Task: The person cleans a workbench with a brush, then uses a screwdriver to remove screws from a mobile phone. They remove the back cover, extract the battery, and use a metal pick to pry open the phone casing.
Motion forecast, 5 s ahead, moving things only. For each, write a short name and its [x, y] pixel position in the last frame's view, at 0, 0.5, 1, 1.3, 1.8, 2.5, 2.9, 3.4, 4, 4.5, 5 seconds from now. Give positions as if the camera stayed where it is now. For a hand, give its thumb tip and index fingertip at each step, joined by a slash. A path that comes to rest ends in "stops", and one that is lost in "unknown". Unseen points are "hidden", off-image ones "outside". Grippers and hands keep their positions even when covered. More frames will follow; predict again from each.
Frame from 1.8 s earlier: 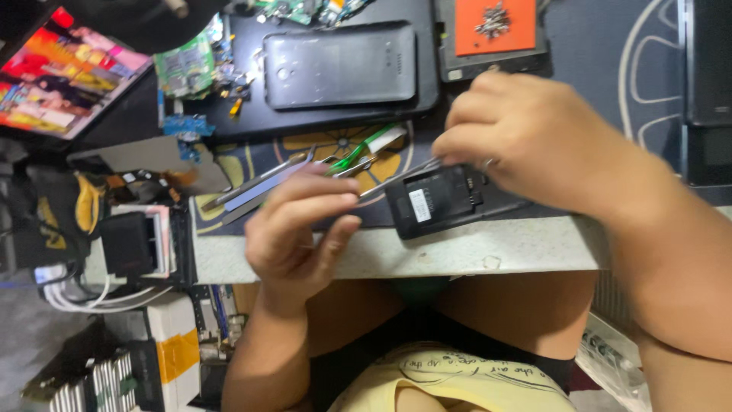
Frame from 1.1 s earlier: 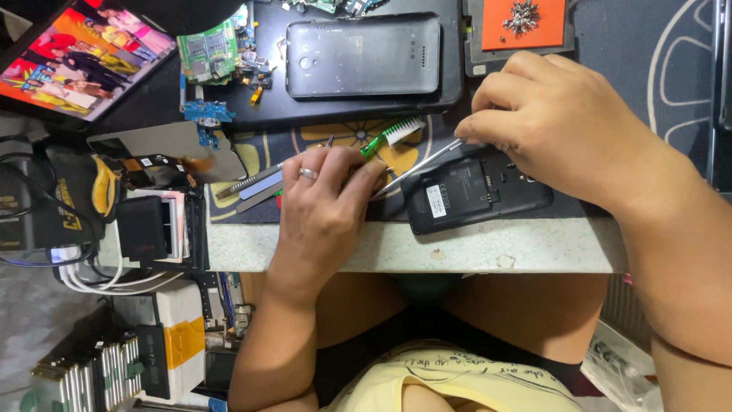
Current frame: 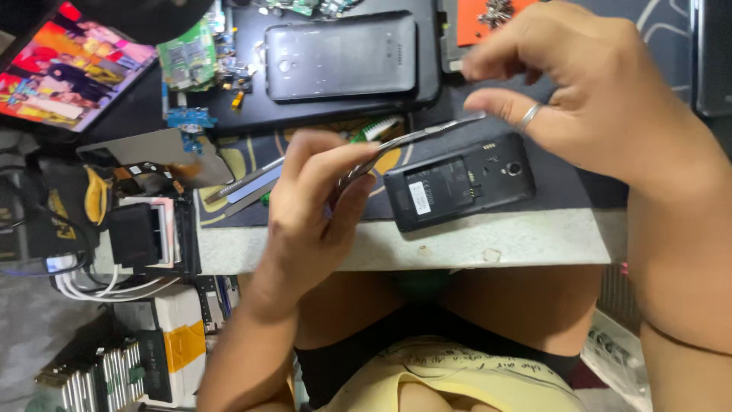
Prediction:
silver screwdriver with red cap: [349, 181] [368, 126] [370, 140] [380, 134] [382, 126] [386, 113] [389, 114] [390, 107] [386, 103] [400, 112] [369, 121]
left hand: [368, 178]/[370, 152] [391, 132]/[362, 74] [392, 139]/[373, 108] [402, 136]/[386, 110] [409, 131]/[391, 95] [403, 128]/[383, 101] [409, 135]/[390, 101] [397, 127]/[391, 96] [404, 123]/[394, 92] [414, 133]/[401, 100] [405, 138]/[370, 99]
right hand: [468, 119]/[480, 87] [463, 133]/[448, 121] [465, 223]/[438, 141] [463, 225]/[438, 132] [462, 227]/[434, 133] [461, 227]/[431, 134] [461, 223]/[428, 134] [460, 223]/[426, 134] [459, 222]/[433, 138] [466, 222]/[436, 137] [486, 219]/[449, 131]

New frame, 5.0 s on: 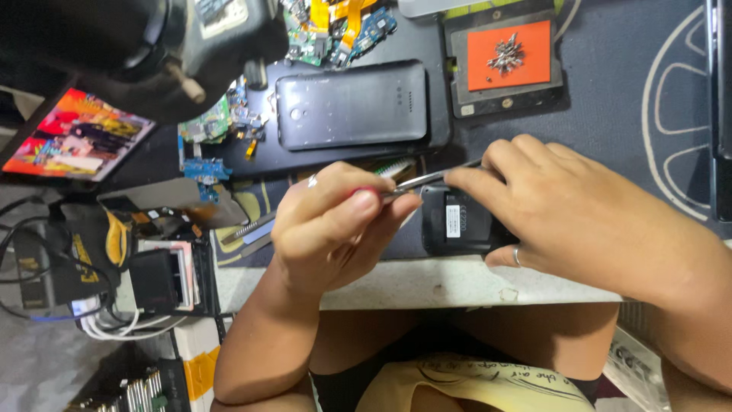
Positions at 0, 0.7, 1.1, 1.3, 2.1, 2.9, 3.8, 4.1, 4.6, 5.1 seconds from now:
black phone body without back cover: [474, 222] [475, 221] [479, 221] [477, 223] [490, 220] [490, 222] [458, 260] [455, 240] stops
silver screwdriver with red cap: [383, 197] [401, 189] [399, 166] [397, 156] [398, 235] [438, 239] [369, 216] [385, 222] [420, 221] [432, 227]
left hand: [419, 201]/[385, 185] [426, 197]/[409, 184] [417, 187]/[409, 164] [423, 176]/[406, 148] [434, 239]/[408, 236] [429, 250]/[459, 246] [408, 225]/[362, 199] [417, 228]/[391, 211] [439, 233]/[432, 219] [445, 243]/[451, 231]
right hand: [501, 262]/[462, 174] [499, 264]/[457, 180] [502, 265]/[458, 181] [500, 264]/[454, 181] [501, 263]/[489, 180] [500, 265]/[488, 184] [507, 256]/[427, 240] [502, 238]/[474, 185] [499, 221]/[485, 167] [502, 220]/[486, 167]

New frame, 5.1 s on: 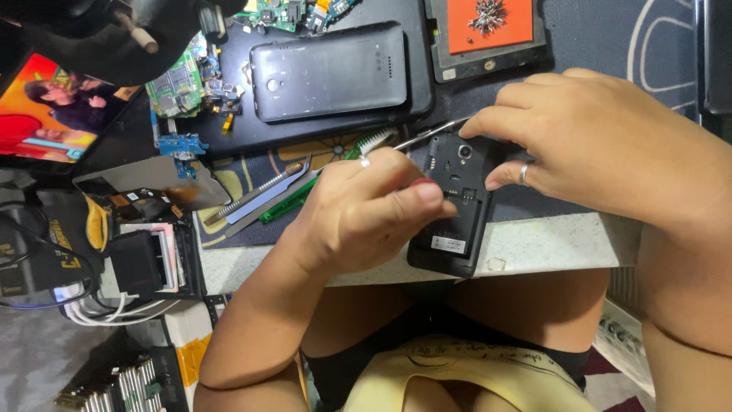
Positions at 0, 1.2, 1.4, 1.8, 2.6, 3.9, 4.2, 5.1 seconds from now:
black phone body without back cover: [454, 206] [461, 221] [459, 223] [479, 214] [471, 195] [468, 195] [466, 196] [465, 202]
silver screwdriver with red cap: [426, 187] [398, 163] [400, 153] [400, 150] [415, 181] [419, 135] [429, 136] [404, 185]
left hand: [440, 207]/[444, 184] [420, 178]/[406, 156] [412, 176]/[409, 153] [423, 185]/[404, 156] [417, 204]/[414, 185] [428, 163]/[419, 141] [433, 162]/[424, 142] [437, 190]/[405, 182]
right hand: [498, 187]/[481, 133] [479, 219]/[442, 154] [475, 219]/[449, 153] [484, 198]/[443, 158] [469, 231]/[448, 157] [486, 240]/[467, 146] [483, 241]/[466, 149] [501, 250]/[472, 162]

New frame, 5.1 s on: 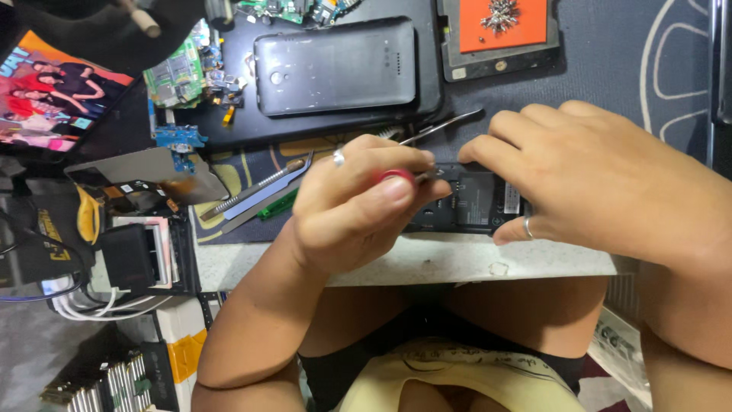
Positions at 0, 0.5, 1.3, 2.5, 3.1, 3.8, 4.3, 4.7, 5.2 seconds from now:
black phone body without back cover: [469, 199] [471, 201] [468, 198] [471, 184] [472, 184] [472, 183] [470, 177] [485, 173] [491, 182]
silver screwdriver with red cap: [412, 179] [438, 167] [425, 181] [388, 187] [399, 176] [413, 164] [312, 165] [293, 225] [308, 211]
left hand: [444, 185]/[415, 175] [458, 178]/[459, 159] [445, 177]/[440, 171] [419, 189]/[393, 189] [420, 178]/[397, 176] [422, 181]/[402, 174] [338, 188]/[274, 171] [308, 231]/[279, 232] [305, 220]/[295, 226]
right hand: [504, 248]/[477, 159] [503, 244]/[471, 161] [501, 240]/[477, 166] [475, 226]/[479, 137] [475, 228]/[475, 138] [471, 227]/[471, 136] [475, 220]/[468, 130] [488, 198]/[468, 124] [525, 145]/[466, 131]

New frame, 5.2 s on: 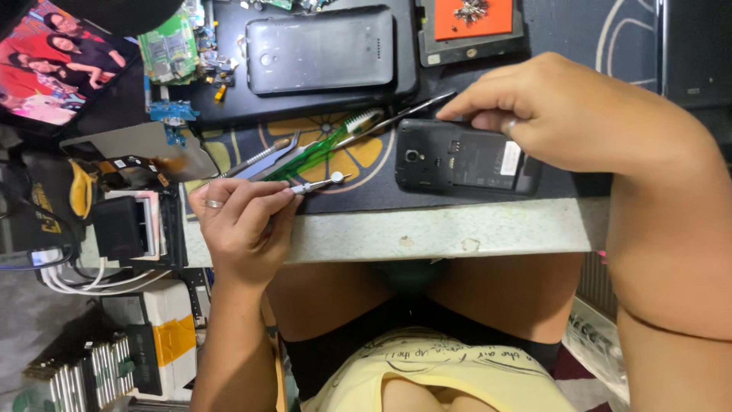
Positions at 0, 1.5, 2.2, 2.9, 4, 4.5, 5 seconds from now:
left hand: [296, 194]/[287, 197] [327, 362]/[328, 350] [428, 184]/[424, 136] [438, 175]/[422, 125] [413, 167]/[401, 151] [312, 160]/[292, 157] [268, 157]/[259, 147]
right hand: [494, 125]/[443, 113] [499, 396]/[492, 358] [492, 158]/[505, 115] [492, 147]/[502, 138] [476, 173]/[500, 159] stops

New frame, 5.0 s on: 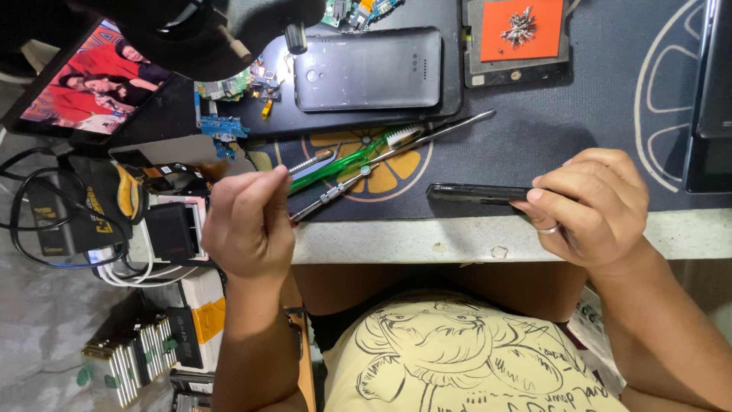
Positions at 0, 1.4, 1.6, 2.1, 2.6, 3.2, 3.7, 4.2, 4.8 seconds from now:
black phone body without back cover: [499, 196] [499, 195] [498, 196] [499, 193] [498, 193] [495, 189] [503, 173] [512, 176] [518, 179]
ribbed metal pick with brass ends: [297, 168] [297, 168] [297, 168] [297, 168] [283, 172] [277, 216] [351, 183] [376, 190] [397, 204]
left hand: [293, 177]/[286, 171] [272, 193]/[270, 184] [274, 206]/[274, 199] [272, 191]/[277, 176] [259, 189]/[266, 166] [324, 206]/[290, 196] [408, 184]/[363, 169] [437, 190]/[394, 174] [465, 190]/[437, 186]
right hand: [511, 201]/[538, 193] [514, 197]/[543, 194] [514, 198]/[544, 193] [515, 196]/[546, 193] [513, 196]/[544, 194] [512, 189]/[540, 187] [509, 180]/[528, 172] [500, 184]/[525, 179] [500, 186]/[526, 180]

